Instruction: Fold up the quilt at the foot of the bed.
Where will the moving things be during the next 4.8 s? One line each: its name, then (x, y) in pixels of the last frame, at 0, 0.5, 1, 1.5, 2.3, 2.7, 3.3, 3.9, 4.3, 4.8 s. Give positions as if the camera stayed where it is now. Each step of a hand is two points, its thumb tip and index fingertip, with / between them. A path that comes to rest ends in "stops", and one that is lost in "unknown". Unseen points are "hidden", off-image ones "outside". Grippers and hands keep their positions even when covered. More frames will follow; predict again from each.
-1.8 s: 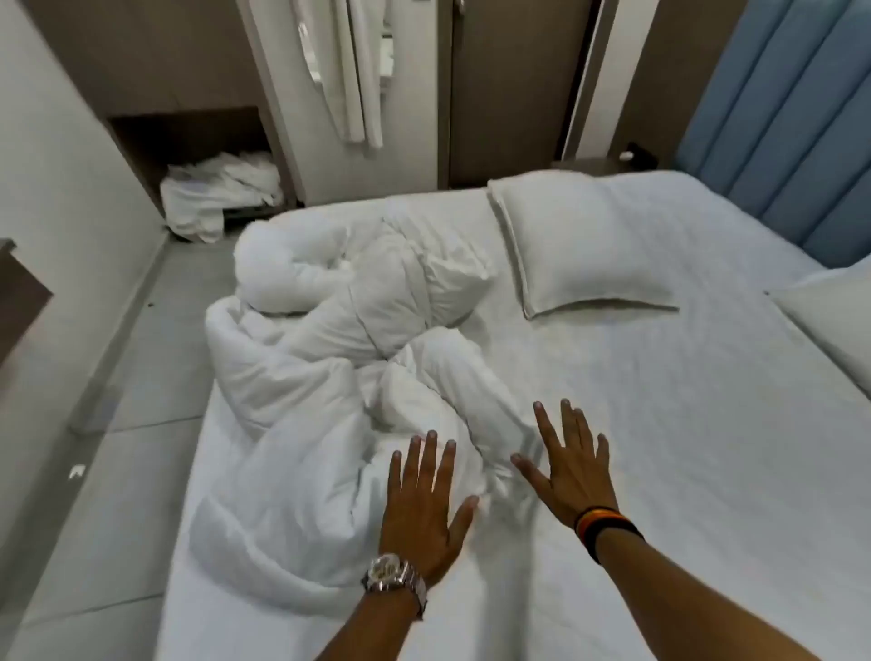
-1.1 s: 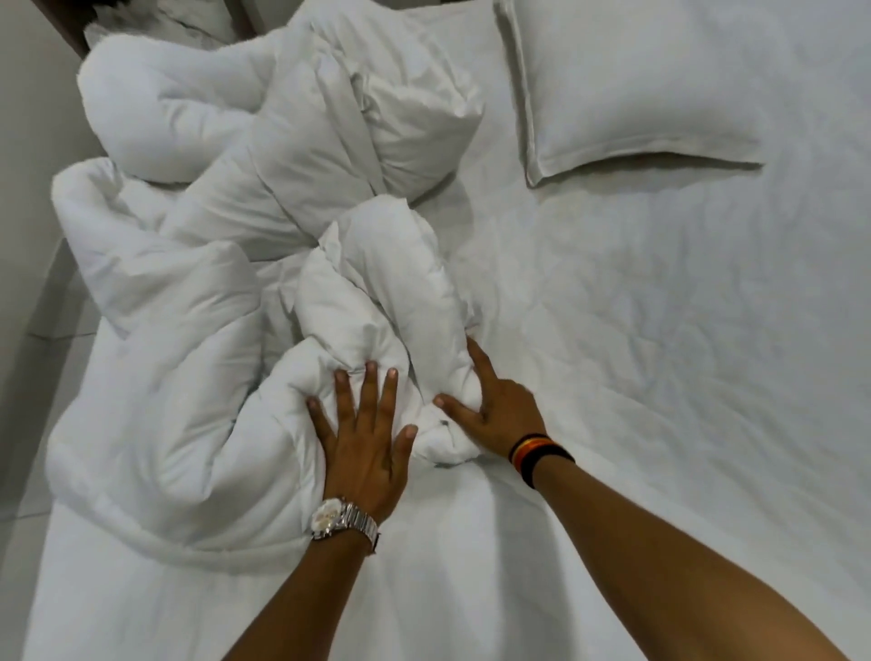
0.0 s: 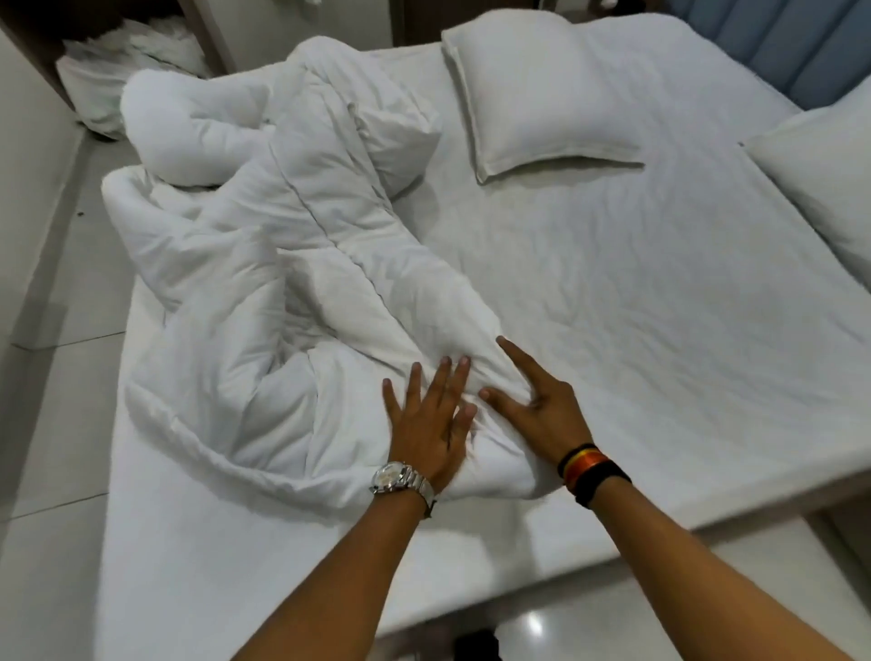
white quilt: (306, 273) (343, 328) (327, 329) (258, 412) (283, 462) (338, 440) (367, 439) (312, 398) (318, 365) (290, 347)
left hand: (467, 401)/(463, 360) (563, 542)/(554, 503) (229, 466)/(158, 436) outside outside/(330, 604) (426, 634)/(387, 575) outside/(410, 610) (177, 565)/(115, 578) (133, 600)/(82, 606) (154, 372)/(141, 380)
right hand: (481, 392)/(499, 336) (595, 518)/(635, 491) (298, 500)/(320, 430) (196, 584)/(222, 494) (521, 582)/(595, 542) (515, 590)/(563, 532) (544, 616)/(594, 548) (310, 547)/(335, 484) (259, 546)/(288, 485) (203, 418)/(238, 383)

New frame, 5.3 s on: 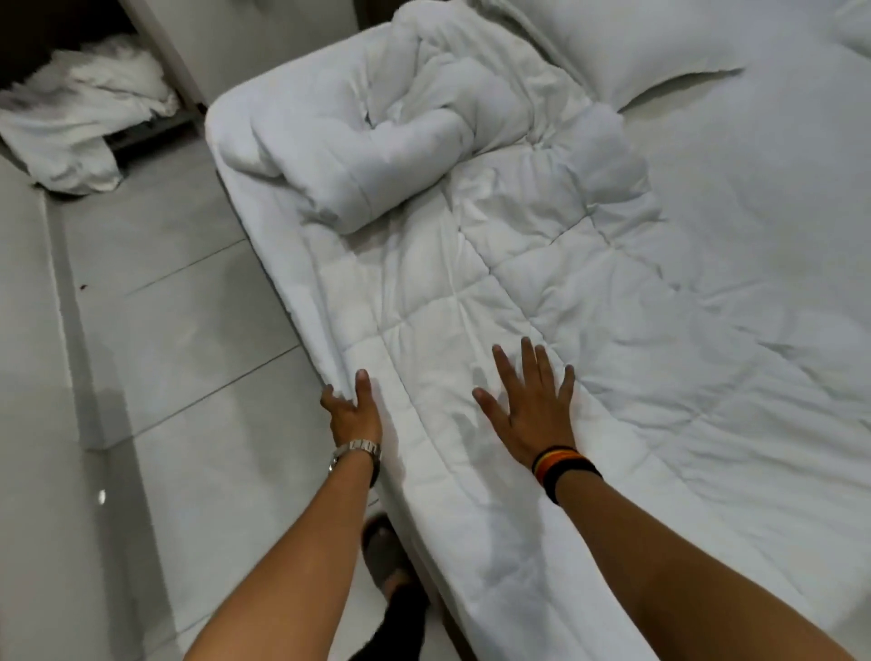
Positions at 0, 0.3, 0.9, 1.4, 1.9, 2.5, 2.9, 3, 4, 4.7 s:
white quilt: (531, 286) (497, 249) (439, 218) (382, 146) (350, 112) (294, 64) (292, 62) (292, 60) (321, 18) outside
left hand: (358, 371)/(328, 386) (327, 256)/(310, 279) (251, 214)/(261, 235) (289, 82)/(302, 108) (213, 58)/(215, 94) (209, 14)/(209, 18) (243, 19)/(240, 26) (281, 10)/(286, 24) outside/(345, 4) outside
right hand: (481, 392)/(501, 347) (425, 279)/(449, 249) (342, 222)/(378, 193) (299, 163)/(336, 148) (248, 97)/(287, 91) (230, 49)/(262, 44) (259, 32)/(292, 31) (279, 26)/(311, 21) (326, 18)/(352, 20) outside

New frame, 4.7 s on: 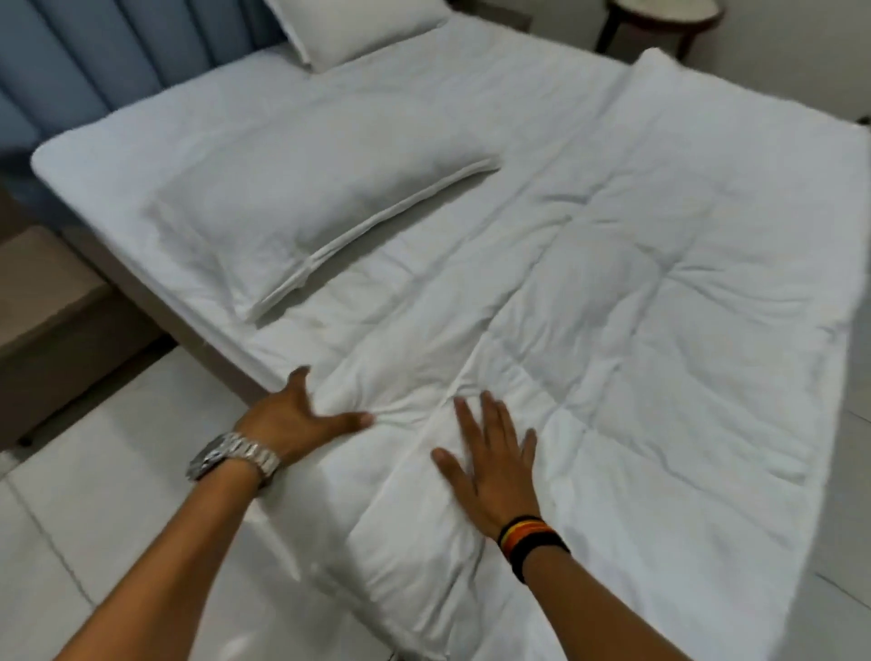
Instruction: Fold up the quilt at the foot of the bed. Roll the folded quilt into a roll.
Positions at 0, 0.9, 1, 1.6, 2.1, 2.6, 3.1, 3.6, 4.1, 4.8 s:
white quilt: (612, 341) (552, 446) (553, 456) (564, 450) (541, 479) (573, 451) (631, 312) (618, 336) (607, 393) (667, 307)
left hand: (369, 416)/(311, 361) (305, 487)/(292, 448) (297, 510)/(277, 462) (344, 519)/(329, 527) (377, 506)/(395, 512) (278, 598)/(260, 573) (513, 278)/(453, 247) (444, 360)/(359, 366) (406, 414)/(338, 382) (490, 215)/(429, 178)
right hand: (441, 449)/(462, 397) outside outside outside outside outside (809, 445)/(859, 487) (703, 513)/(794, 627) (715, 615)/outside outside

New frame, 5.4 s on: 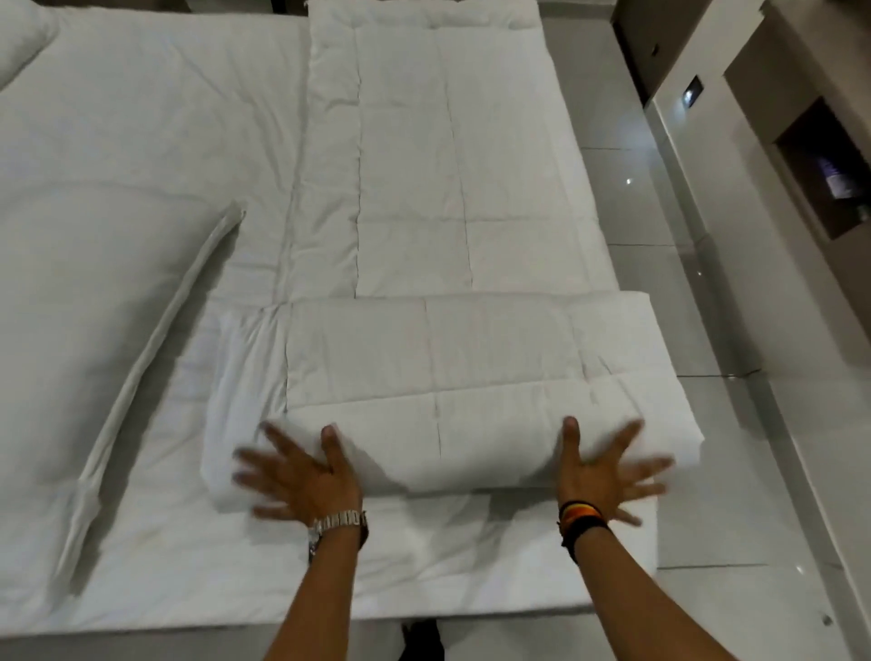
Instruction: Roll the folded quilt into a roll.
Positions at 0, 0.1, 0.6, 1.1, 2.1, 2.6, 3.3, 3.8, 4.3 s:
white quilt: (442, 327) (445, 328) (451, 316) (495, 594) (447, 367) (461, 386) (439, 342) (480, 554) (493, 587)
left hand: (328, 421)/(269, 427) (329, 447)/(272, 492) (361, 371)/(286, 368) outside (384, 395)/(355, 357) (329, 476)/(267, 468) (350, 394)/(265, 420) (333, 657)/outside (331, 585)/(259, 515)
right hand: (567, 417)/(637, 421) (570, 428)/(641, 465) (543, 363)/(621, 365) outside (519, 373)/(552, 345) (572, 440)/(637, 423) (559, 372)/(636, 361) (652, 619)/(746, 599) (695, 514)/(773, 474)

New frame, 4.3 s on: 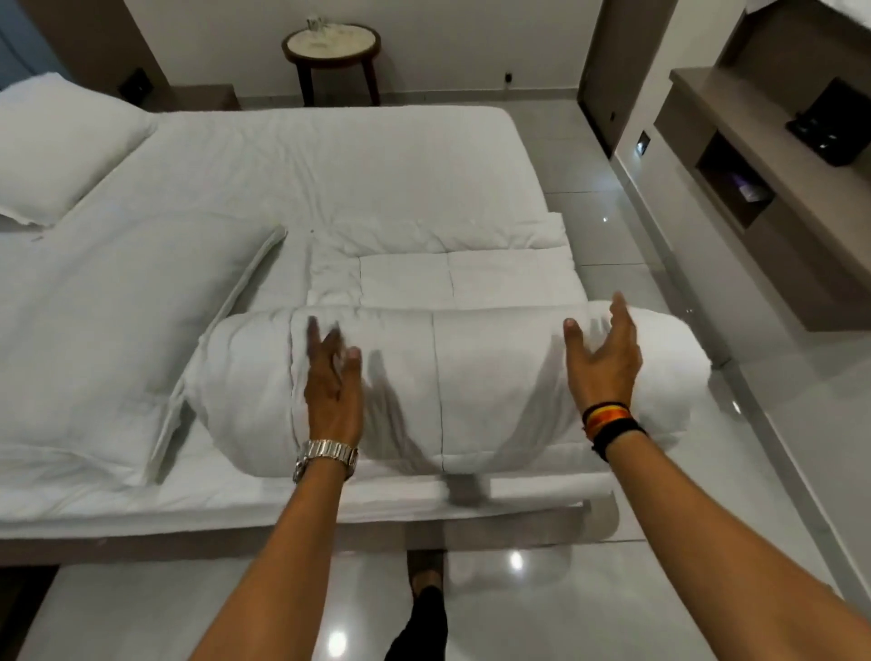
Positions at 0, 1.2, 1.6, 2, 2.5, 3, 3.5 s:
white quilt: (449, 368) (448, 311) (443, 304) (447, 349) (465, 331) (446, 310) (449, 287)
left hand: (354, 349)/(314, 320) (379, 364)/(326, 391) (379, 336)/(326, 397) (381, 385)/(315, 422) (410, 318)/(379, 290) (420, 308)/(398, 281) (400, 289)/(368, 271)
right hand: (570, 323)/(617, 301) (522, 363)/(588, 386) (507, 325)/(580, 356) (530, 371)/(600, 383) (519, 304)/(545, 275) (479, 303)/(496, 280) (488, 260)/(500, 238)

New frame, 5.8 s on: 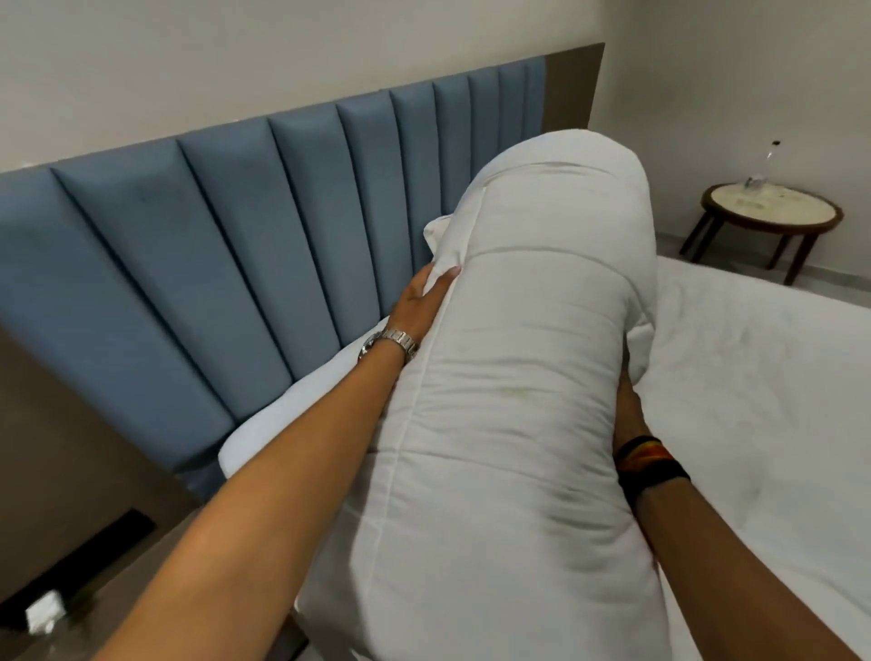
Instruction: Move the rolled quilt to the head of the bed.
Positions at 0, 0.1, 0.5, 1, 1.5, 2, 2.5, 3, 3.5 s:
white quilt: (510, 395) (454, 357) (348, 342) (368, 350) (357, 349) (357, 349) (357, 349) (357, 349) hidden
white pillow: (503, 465) (503, 465) (503, 465) (503, 465) (503, 465) (591, 570) (505, 393) (411, 378) (427, 392)
left hand: (452, 269)/(437, 263) (407, 255)/(404, 249) (349, 342)/(343, 323) (371, 372)/(357, 345) (416, 386)/(417, 357) (535, 444)/(523, 426) (434, 247)/(436, 238) (347, 278)/(342, 260) (373, 320)/(370, 306)

